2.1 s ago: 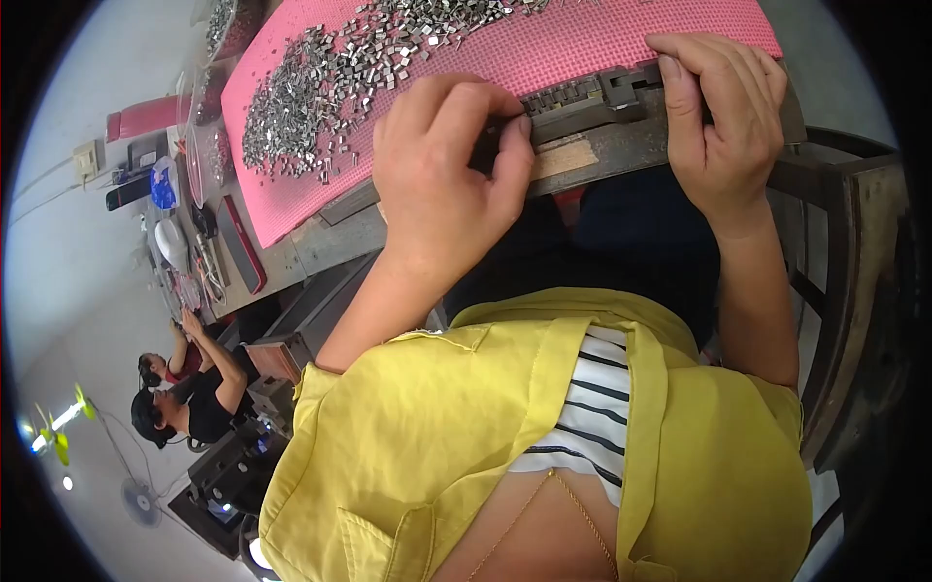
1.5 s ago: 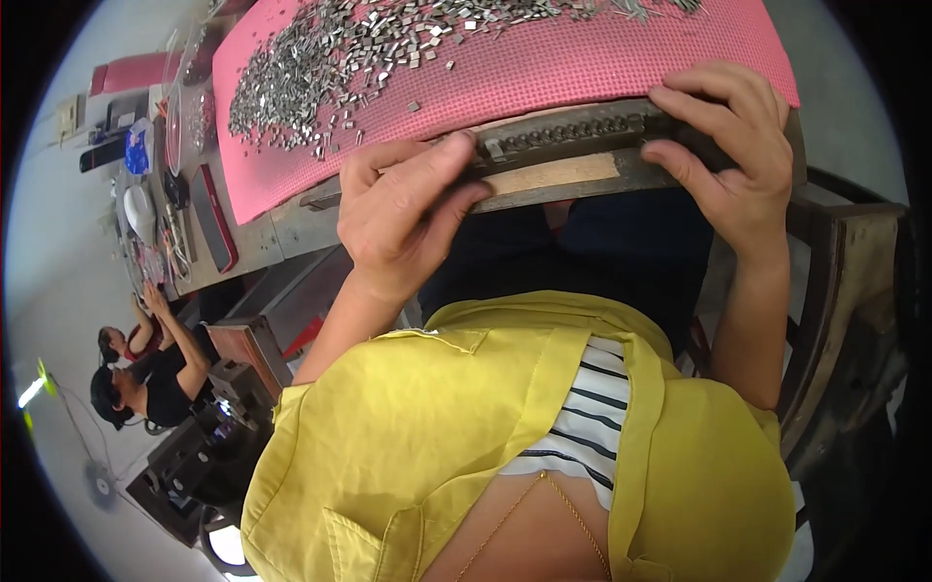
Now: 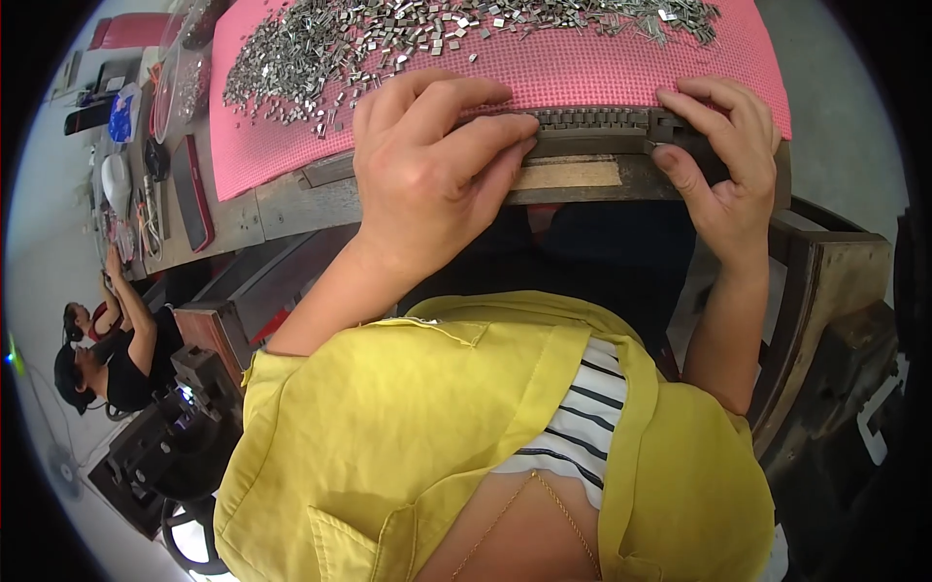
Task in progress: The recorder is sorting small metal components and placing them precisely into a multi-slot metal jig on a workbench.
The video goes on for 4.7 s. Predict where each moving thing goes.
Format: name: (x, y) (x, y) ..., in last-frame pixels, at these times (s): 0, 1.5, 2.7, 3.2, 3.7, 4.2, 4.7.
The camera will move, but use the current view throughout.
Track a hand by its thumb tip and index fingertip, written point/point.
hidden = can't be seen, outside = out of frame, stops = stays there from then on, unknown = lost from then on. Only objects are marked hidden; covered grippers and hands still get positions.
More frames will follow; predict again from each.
long slotted metal jig: (575, 131) (541, 142) stops
left hand: (506, 141)/(520, 119) (413, 80)/(418, 68) (408, 81)/(400, 68) (495, 135)/(495, 120) (506, 136)/(519, 119) (358, 91)/(350, 74) (391, 93)/(384, 76)
right hand: (651, 150)/(666, 100) (585, 163)/(595, 155) (553, 133)/(549, 121) (566, 139)/(553, 122) (592, 123)/(587, 91) (589, 120)/(579, 92) (502, 63)/(468, 40)

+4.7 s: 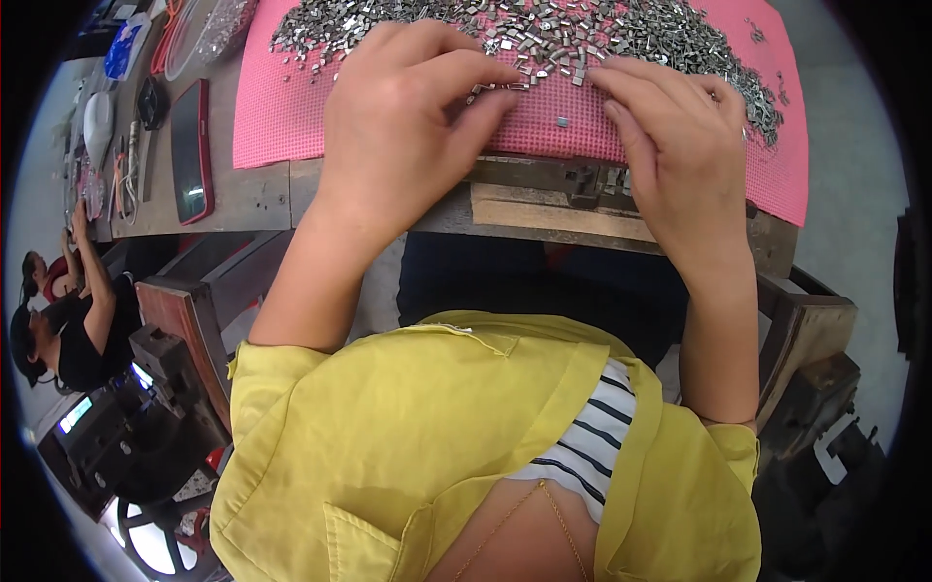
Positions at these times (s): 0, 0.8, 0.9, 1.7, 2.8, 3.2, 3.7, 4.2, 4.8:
small silver metal link: hidden (546, 115) (549, 116) (559, 126) (558, 126) (561, 127) (558, 127) (560, 125) (576, 136)
small silver metal link: hidden (613, 102) (613, 102) (596, 101) (594, 100) (611, 115) (606, 116) (588, 101) (646, 134)
left hand: (500, 99)/(503, 79) (511, 122)/(520, 98) (514, 122)/(523, 97) (532, 115)/(535, 100) (531, 130)/(544, 117) (536, 127)/(549, 108) (527, 129)/(544, 111) (525, 126)/(540, 109) (536, 135)/(551, 120)
right hand: (620, 111)/(601, 78) (648, 151)/(626, 124) (649, 147)/(629, 121) (615, 99)/(621, 95) (613, 116)/(618, 107) (628, 119)/(633, 112) (618, 118)/(624, 113) (602, 107)/(611, 100) (661, 133)/(660, 127)

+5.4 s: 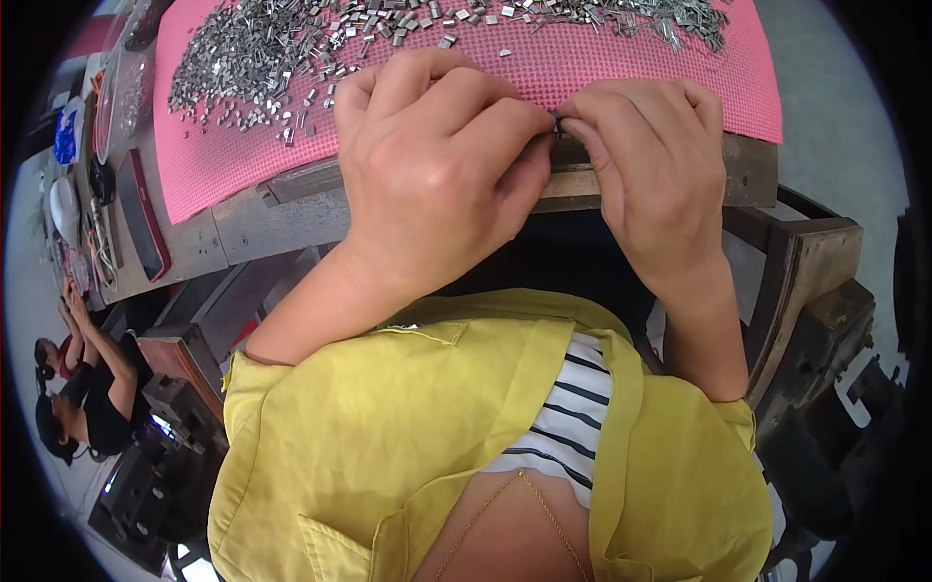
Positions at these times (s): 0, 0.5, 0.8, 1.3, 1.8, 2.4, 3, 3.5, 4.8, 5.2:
small silver metal link: hidden hidden hidden hidden (477, 12) (462, 14) (470, 28) (475, 37) hidden hidden
left hand: (512, 138)/(532, 119) (500, 130)/(512, 100) (418, 79)/(410, 51) (424, 68)/(422, 57) (438, 53)/(435, 31) (445, 44)/(445, 23) (430, 57)/(421, 39) (434, 67)/(439, 42) (412, 79)/(411, 64) (423, 82)/(418, 67)
right hand: (579, 125)/(577, 113) (593, 153)/(591, 122) (518, 576)/(491, 476) (487, 165)/(498, 139) (481, 6)/(505, 12) (482, 15)/(491, 5) (473, 23)/(471, 25) (517, 30)/(503, 17) (494, 78)/(507, 70) (487, 85)/(491, 77)

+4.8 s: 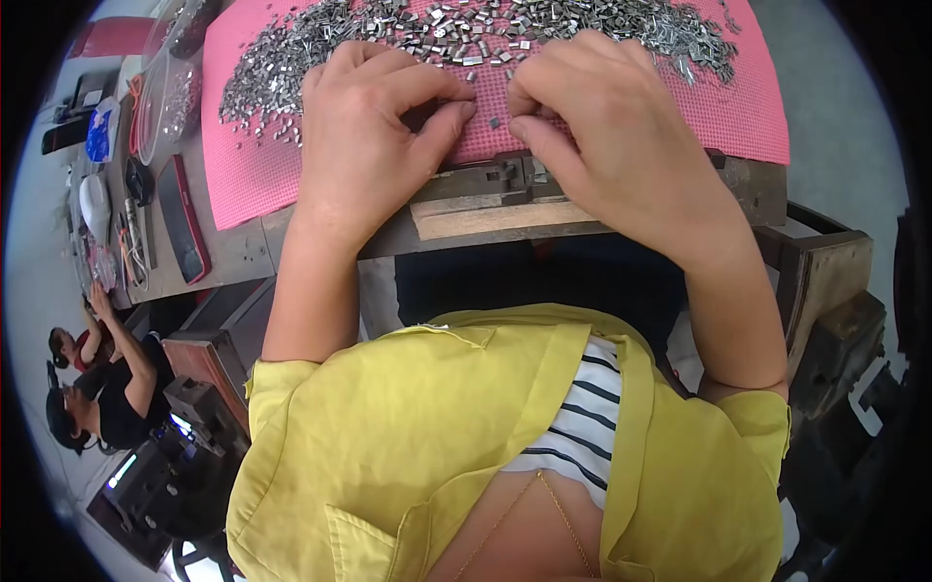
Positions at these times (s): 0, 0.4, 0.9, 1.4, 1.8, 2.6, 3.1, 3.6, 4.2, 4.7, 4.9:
long slotted metal jig: (550, 180) (550, 180) (550, 180) (550, 180) (550, 180) (550, 180) (550, 180) (550, 180) (604, 169) (598, 170) (594, 168)
small silver metal link: hidden hidden hidden (648, 156) (619, 153) hidden hidden hidden hidden hidden hidden
left hand: (454, 109)/(453, 95) (463, 112)/(459, 98) (444, 98)/(443, 84) (547, 146)/(558, 136) (575, 158)/(589, 147) (573, 160)/(590, 144) (569, 162)/(592, 139) (555, 166)/(576, 149) (555, 178)/(578, 147) (543, 180)/(564, 153) (540, 175)/(557, 145)
right hand: (528, 111)/(539, 105) (521, 117)/(524, 110) (546, 106)/(552, 102) (665, 164)/(661, 143) (643, 173)/(639, 148) (645, 169)/(642, 152) (642, 167)/(636, 149) (643, 173)/(635, 151) (657, 165)/(652, 146) (705, 147)/(706, 134) (705, 149)/(707, 138)

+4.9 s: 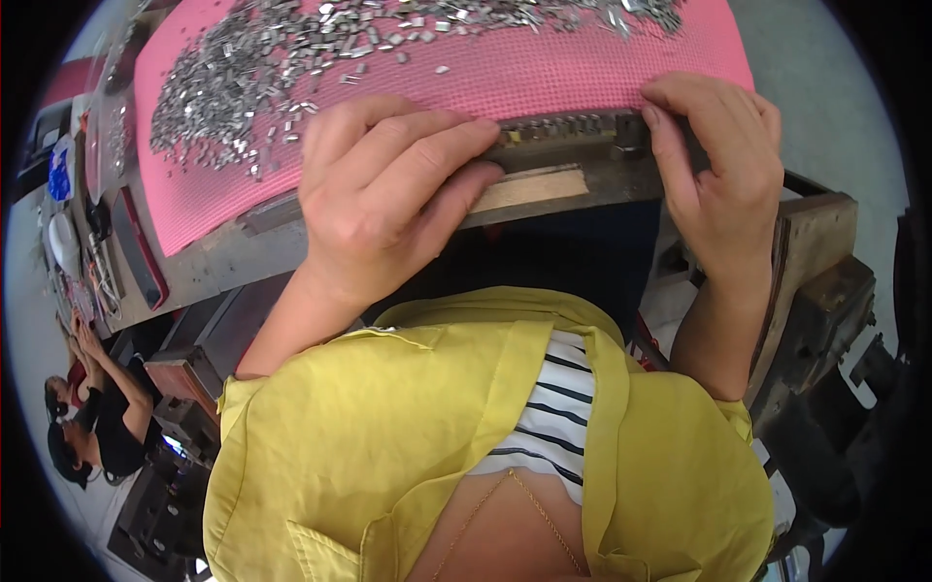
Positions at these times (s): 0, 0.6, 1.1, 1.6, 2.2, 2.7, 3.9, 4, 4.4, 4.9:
long slotted metal jig: (530, 143) (553, 144) stops
left hand: (466, 158)/(475, 124) (380, 68)/(376, 44) (393, 66)/(386, 52) (399, 81)/(396, 67) (395, 82)/(398, 61) (381, 80)/(371, 70) (545, 138)/(553, 122) (546, 139)/(552, 122) (546, 136)/(555, 121) (524, 140)/(552, 104)
right hand: (658, 112)/(658, 100) (501, 48)/(493, 35) (472, 35)/(473, 24) (465, 33)/(470, 25) (463, 55)/(452, 38) (518, 28)/(524, 23) (598, 137)/(611, 141) (608, 135)/(605, 120) (618, 133)/(614, 118) (595, 128)/(588, 105)

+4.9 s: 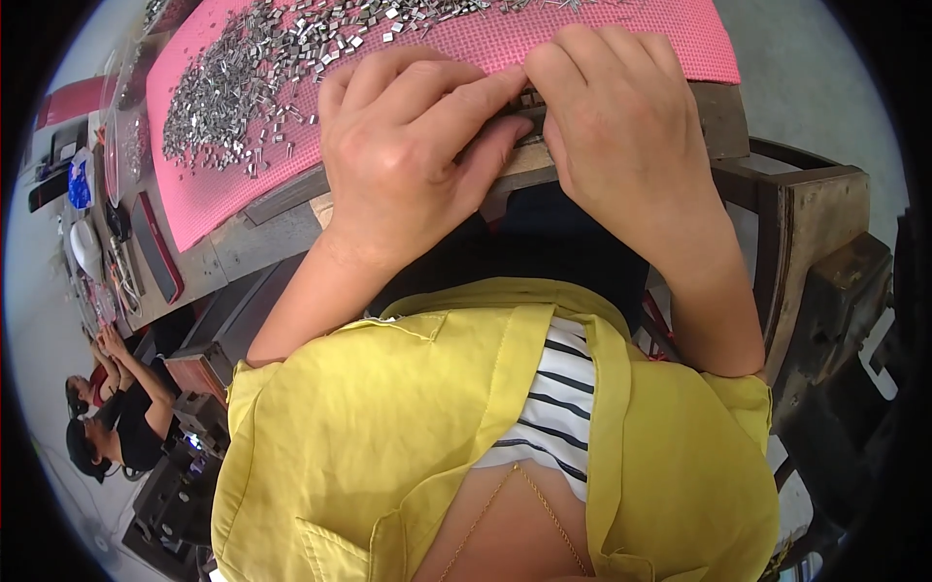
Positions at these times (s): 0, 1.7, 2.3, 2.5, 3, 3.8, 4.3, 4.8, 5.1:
long slotted metal jig: (533, 122) (502, 114) (504, 156) (503, 118) (483, 126) stops
left hand: (491, 122)/(507, 81) (500, 130)/(546, 64) (502, 171)/(535, 117) (486, 144)/(525, 98) (373, 88)/(362, 47) (414, 36)/(412, 25) (444, 89)/(438, 78) (422, 91)/(442, 71) (438, 86)/(441, 74)
right hand: (562, 102)/(544, 78) (613, 146)/(624, 78) (606, 179)/(612, 163) (594, 162)/(599, 137) outside outside (668, 5)/outside (577, 101)/(577, 96) (579, 104)/(577, 93)

